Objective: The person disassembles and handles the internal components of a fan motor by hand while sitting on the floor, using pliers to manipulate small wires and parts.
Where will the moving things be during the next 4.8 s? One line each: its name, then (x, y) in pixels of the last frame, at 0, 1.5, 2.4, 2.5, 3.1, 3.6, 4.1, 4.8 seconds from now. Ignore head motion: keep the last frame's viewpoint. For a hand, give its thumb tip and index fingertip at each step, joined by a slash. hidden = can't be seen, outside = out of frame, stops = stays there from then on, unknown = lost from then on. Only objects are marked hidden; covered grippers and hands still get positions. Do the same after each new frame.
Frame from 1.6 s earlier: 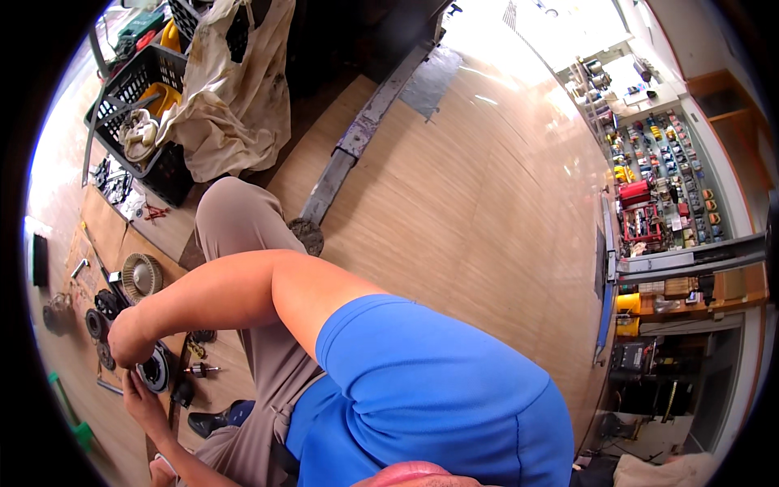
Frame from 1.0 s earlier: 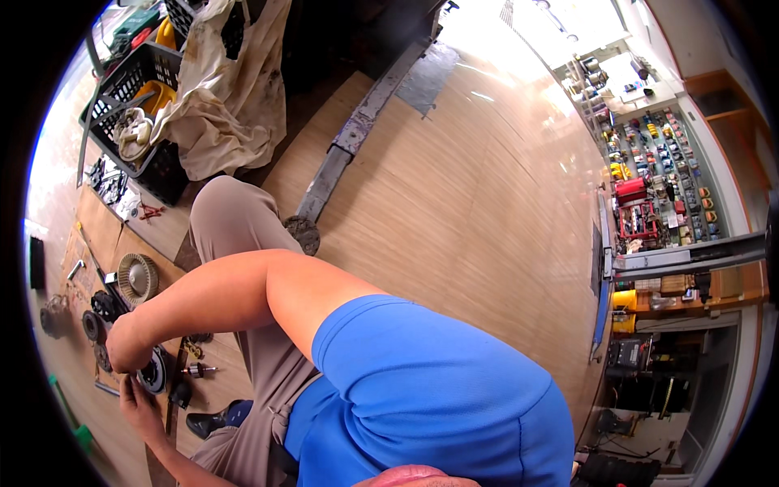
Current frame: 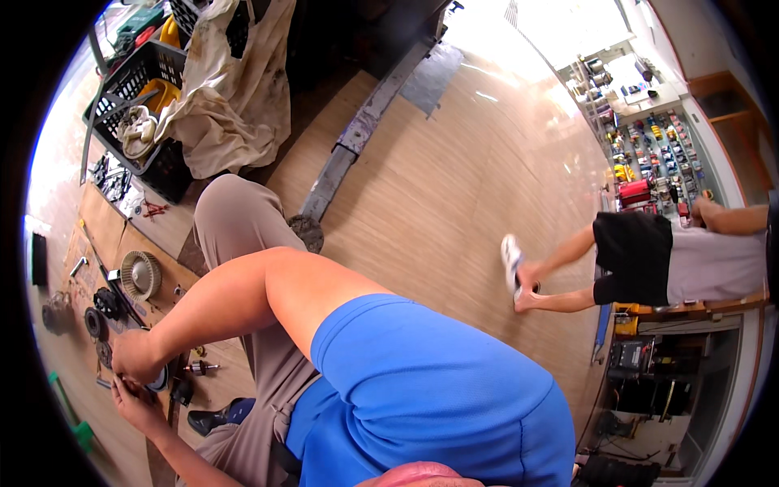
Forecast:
small thin wire piece: (118, 377) (137, 390) (133, 386) (133, 384) (118, 376) (130, 372) (127, 365) (137, 356)
left hand: (120, 376)/(121, 371) (101, 403)/(108, 398) (108, 384)/(110, 371) (108, 384)/(110, 371) (112, 373)/(120, 370) (130, 368)/(135, 365) (130, 371)/(137, 367) (140, 359)/(150, 364)
right hand: (134, 379)/(134, 372) (143, 389)/(144, 386) (150, 379)/(142, 388) (150, 379)/(143, 387) (145, 383)/(141, 380) (139, 376)/(135, 366) (132, 372)/(127, 362) (140, 353)/(138, 344)

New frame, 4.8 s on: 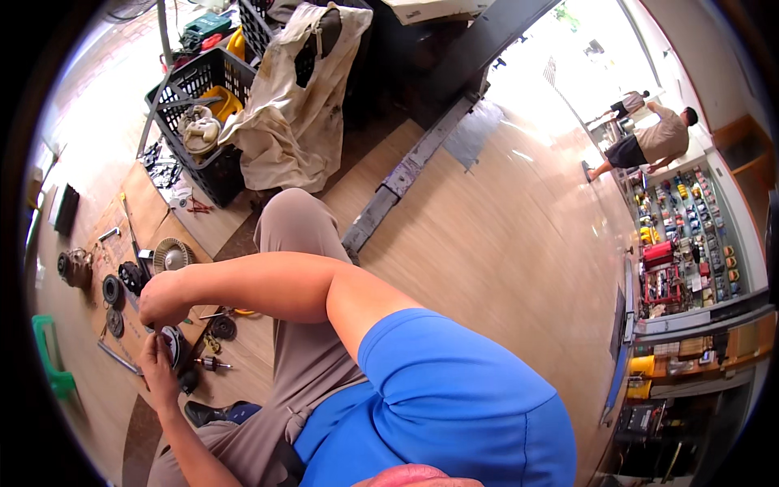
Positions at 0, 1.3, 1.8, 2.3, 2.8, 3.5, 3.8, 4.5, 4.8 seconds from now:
small thin wire piece: (157, 331) (137, 327) (129, 341) (127, 338) (123, 345) (141, 367) (145, 371) (148, 334) (153, 348)
left hand: (159, 335)/(168, 342) (139, 336)/(148, 339) (129, 341)/(140, 345) (132, 339)/(141, 336) (114, 349)/(123, 347) (102, 362)/(107, 357) (103, 360)/(111, 359) (125, 340)/(129, 340) (125, 348)/(132, 345)
right hand: (162, 328)/(160, 320) (144, 327)/(145, 321) (156, 349)/(148, 341) (153, 351)/(130, 328) (149, 358)/(131, 340) (151, 366)/(151, 357) (158, 376)/(156, 369) (169, 340)/(166, 337) (167, 351)/(169, 343)

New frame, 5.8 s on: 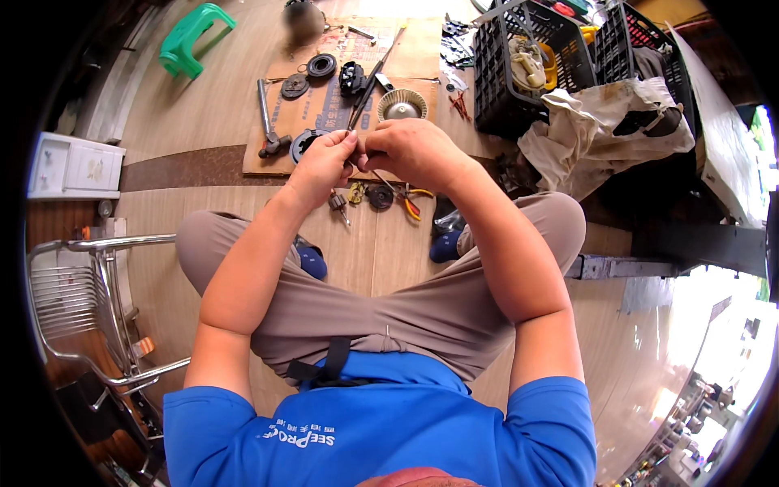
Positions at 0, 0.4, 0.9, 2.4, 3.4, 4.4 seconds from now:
small thin wire piece: (359, 138) (369, 146) (361, 136) (323, 116) (307, 149) (325, 158)
left hand: (356, 133)/(362, 147) (365, 146)/(370, 164) (357, 141)/(365, 139) (304, 106)/(317, 109) (289, 95)/(301, 106) (293, 101)/(312, 110)
right hand: (370, 163)/(374, 155) (377, 148)/(385, 140) (378, 144)/(375, 137) (331, 125)/(334, 126) (318, 172)/(319, 171) (328, 166)/(335, 171)

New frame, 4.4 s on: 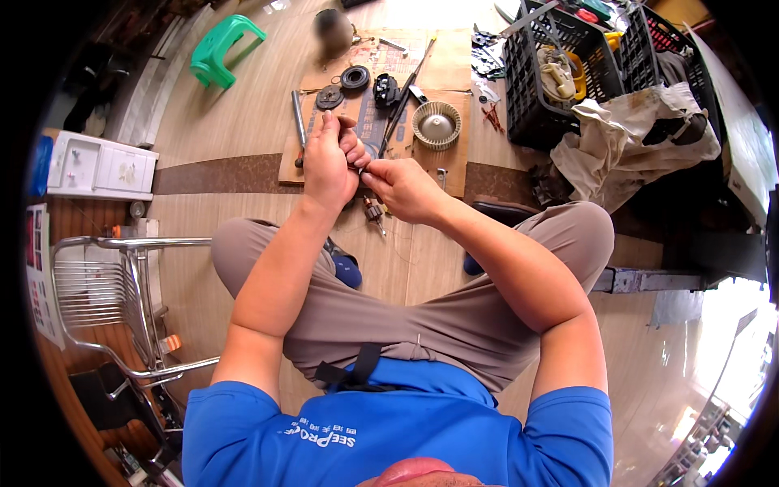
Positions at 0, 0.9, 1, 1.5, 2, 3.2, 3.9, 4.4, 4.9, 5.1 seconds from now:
small thin wire piece: (362, 169) (370, 175) (372, 176) (396, 155) (398, 152) (374, 140) (377, 151) (377, 150) (375, 142) (376, 144)
left hand: (329, 114)/(348, 123) (332, 112)/(351, 119) (347, 116)/(362, 127) (393, 149)/(398, 169) (399, 157)/(399, 178) (372, 143)/(374, 146) (381, 157)/(384, 152) (368, 158)/(374, 155) (357, 154)/(363, 149) (365, 159)/(366, 154)
right hand: (365, 177)/(372, 183) (381, 180)/(387, 178) (384, 183)/(390, 179) (405, 161)/(410, 156) (406, 150)/(416, 145) (382, 145)/(385, 139) (370, 159)/(384, 155) (384, 154)/(389, 150) (389, 141)/(393, 135) (390, 141)/(393, 135)

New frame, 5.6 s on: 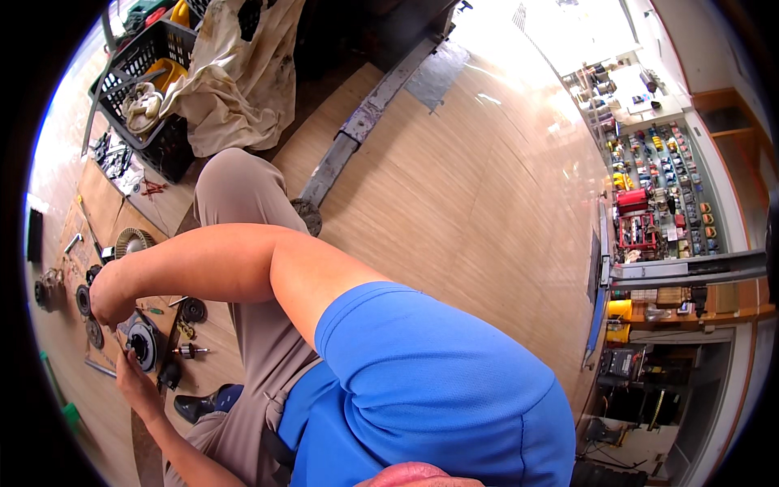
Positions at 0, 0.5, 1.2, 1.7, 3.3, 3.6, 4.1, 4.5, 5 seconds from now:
small thin wire piece: (119, 341) (121, 339) (126, 338) (122, 333) (110, 346) (106, 351) (103, 345) (101, 357) (119, 367)
left hand: (130, 352)/(130, 355) (131, 350)/(132, 357) (134, 343)/(133, 336) (126, 343)/(123, 331) (112, 340)/(112, 329) (103, 347)/(107, 331) (104, 349)/(104, 333) (91, 365)/(94, 354) (84, 366)/(89, 358)
right hand: (115, 331)/(114, 324) (117, 333)/(114, 323) (128, 334)/(128, 325) (132, 329)/(132, 322) (131, 356)/(126, 346) (119, 358)/(115, 349) (115, 349)/(111, 342) (119, 360)/(113, 356) (132, 372)/(129, 371)

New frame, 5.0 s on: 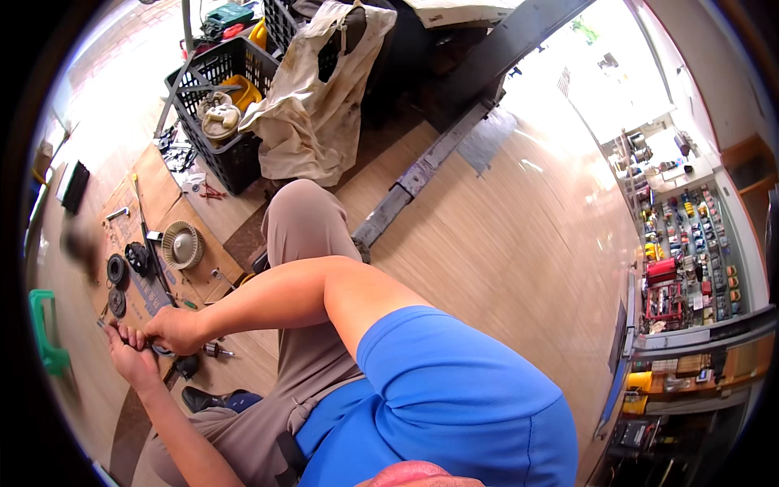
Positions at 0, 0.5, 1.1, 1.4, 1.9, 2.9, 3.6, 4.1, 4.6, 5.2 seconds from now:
small thin wire piece: (144, 338) (151, 336) (154, 339) (154, 328) (154, 317) (158, 313) (162, 302) (157, 317) (155, 321) (162, 319)
left hand: (105, 323)/(113, 319) (104, 318)/(110, 315) (106, 323)/(115, 319) (115, 319)/(126, 316) (140, 311)/(152, 314) (143, 313)/(157, 315) (162, 304)/(177, 311) (157, 320)/(169, 320) (155, 327)/(165, 319) (165, 328)/(166, 321)
right hand: (157, 347)/(154, 345) (161, 340)/(159, 340) (162, 340)/(164, 336) (166, 334)/(167, 329) (173, 318)/(172, 316) (171, 309)/(172, 303) (171, 305)/(170, 296) (166, 325)/(163, 317) (157, 316)/(154, 313) (166, 332)/(174, 320)

